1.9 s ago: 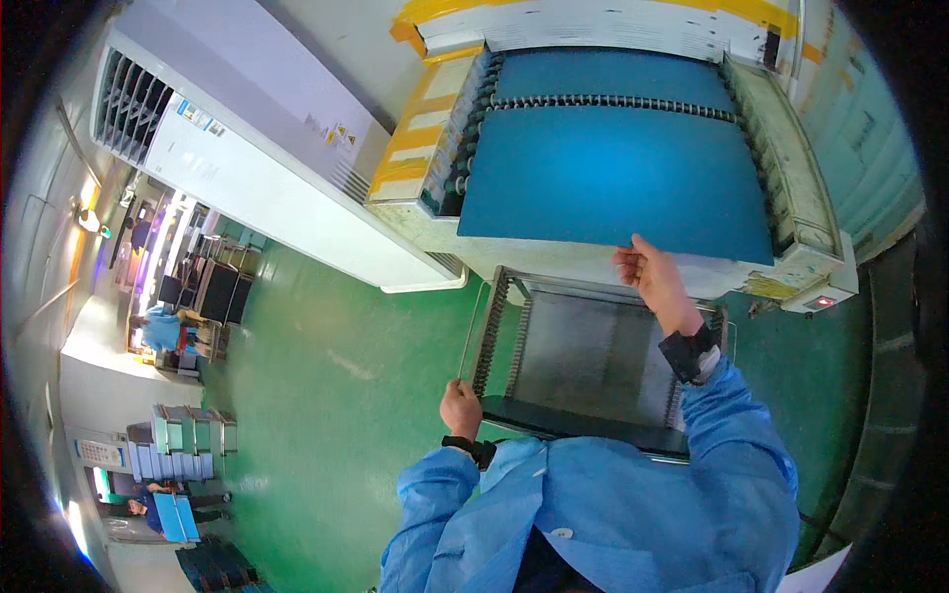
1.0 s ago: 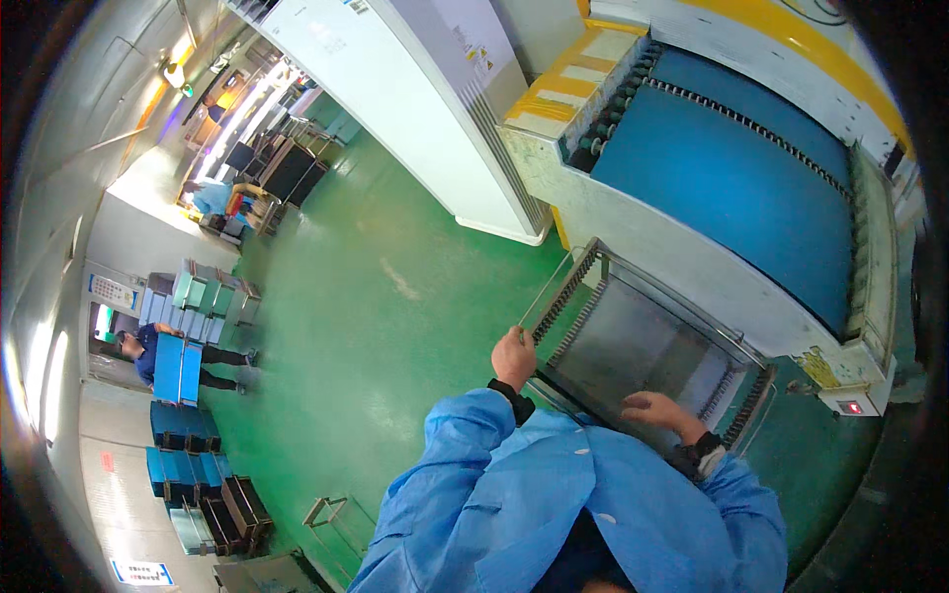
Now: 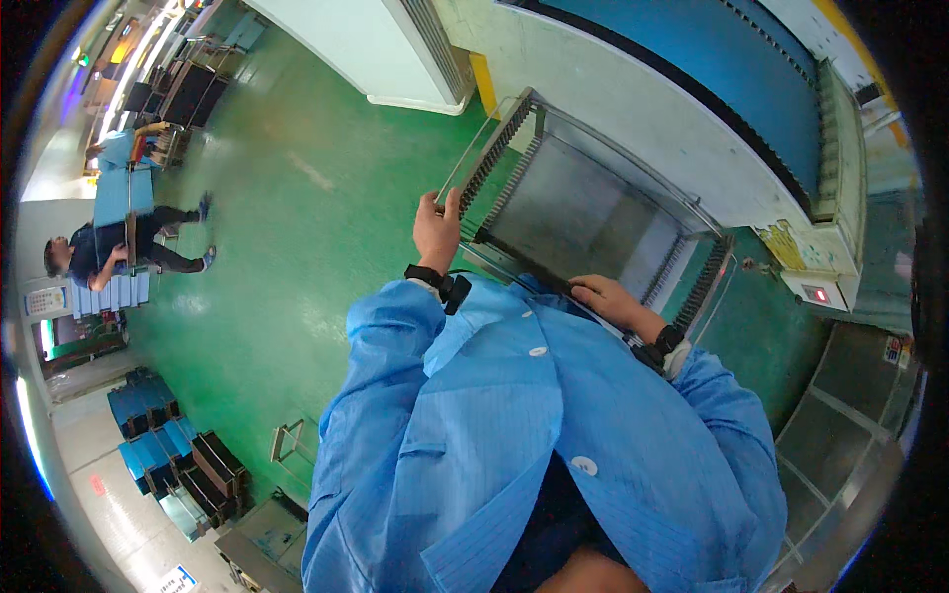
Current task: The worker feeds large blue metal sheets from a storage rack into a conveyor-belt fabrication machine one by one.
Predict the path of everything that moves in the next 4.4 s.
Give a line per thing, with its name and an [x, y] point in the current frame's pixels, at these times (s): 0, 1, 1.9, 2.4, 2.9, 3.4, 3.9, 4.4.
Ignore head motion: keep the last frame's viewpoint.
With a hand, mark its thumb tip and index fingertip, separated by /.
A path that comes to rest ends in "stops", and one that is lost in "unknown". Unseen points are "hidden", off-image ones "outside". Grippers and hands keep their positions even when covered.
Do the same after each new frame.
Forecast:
large blue metal sheet: [560, 288] [524, 273] [535, 250] [699, 57] [676, 140] [663, 124] [665, 120] [669, 114]
left hand: [455, 191]/[439, 197] [431, 201]/[430, 202] [429, 201]/[428, 200] [424, 202]/[428, 208] [430, 204]/[435, 208] stops
right hand: [577, 291]/[573, 284] [562, 288]/[562, 284] [605, 287]/[609, 280] [747, 189]/[743, 172] [672, 223]/[673, 207] [658, 209]/[650, 205] [665, 197]/[650, 199] [672, 186]/[658, 191]

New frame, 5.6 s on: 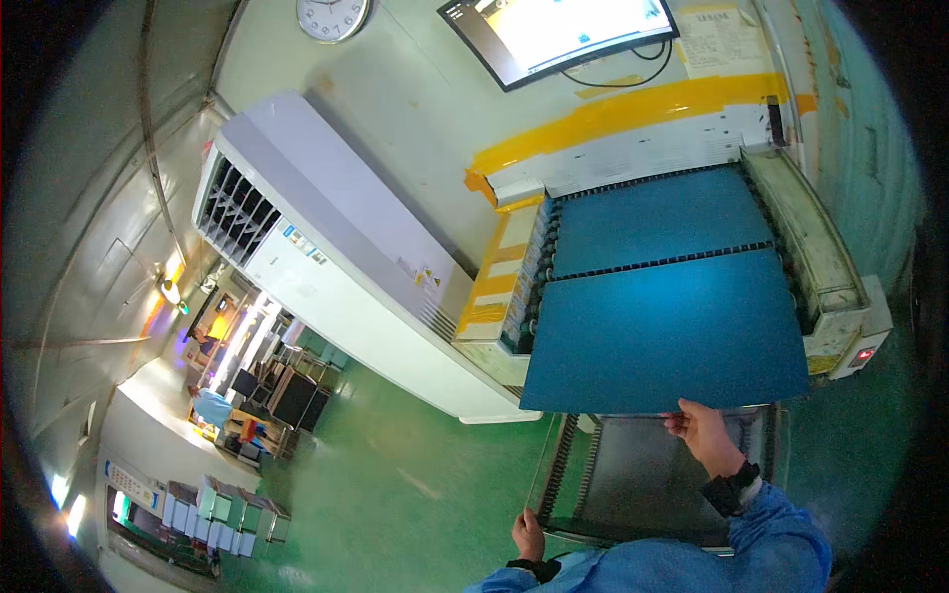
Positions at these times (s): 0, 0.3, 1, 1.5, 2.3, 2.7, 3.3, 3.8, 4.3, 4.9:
large blue metal sheet: [667, 329] [667, 329] [681, 327] [681, 318] [680, 311] [673, 308] [645, 340] [587, 350] stops
large blue metal sheet: [638, 535] [638, 535] [638, 535] [638, 535] [638, 535] [638, 535] [638, 535] [638, 535] [615, 534] [614, 545]
right hand: [686, 399]/[678, 408] [688, 398]/[681, 407] [686, 386]/[679, 399] [684, 377]/[680, 387] [685, 367]/[681, 378] [687, 359]/[682, 371] [691, 366]/[677, 375] [652, 508]/[652, 512] [634, 545]/[633, 533] [640, 554]/[642, 535]

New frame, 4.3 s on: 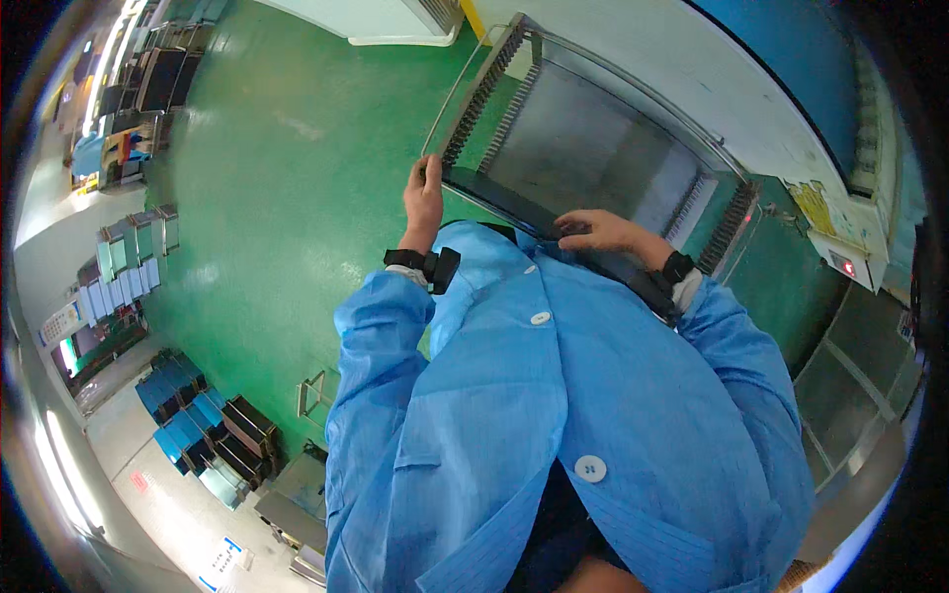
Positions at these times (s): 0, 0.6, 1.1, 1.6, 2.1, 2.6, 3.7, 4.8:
large blue metal sheet: [546, 222] [548, 238] [538, 217] [540, 210] [549, 214] [554, 200] [575, 185] [710, 50]
left hand: [432, 158]/[434, 158] [444, 163]/[438, 153] [454, 158]/[447, 147] [459, 151]/[453, 143] [466, 158]/[456, 144] [466, 158]/[456, 143] [469, 153]/[454, 147] [441, 160]/[439, 155]
right hand: [563, 246]/[559, 225] [571, 265]/[572, 235] [583, 242]/[577, 225] [585, 234]/[585, 222] [582, 238]/[590, 227] [592, 217]/[602, 214] [670, 228]/[691, 212] [718, 154]/[720, 144]

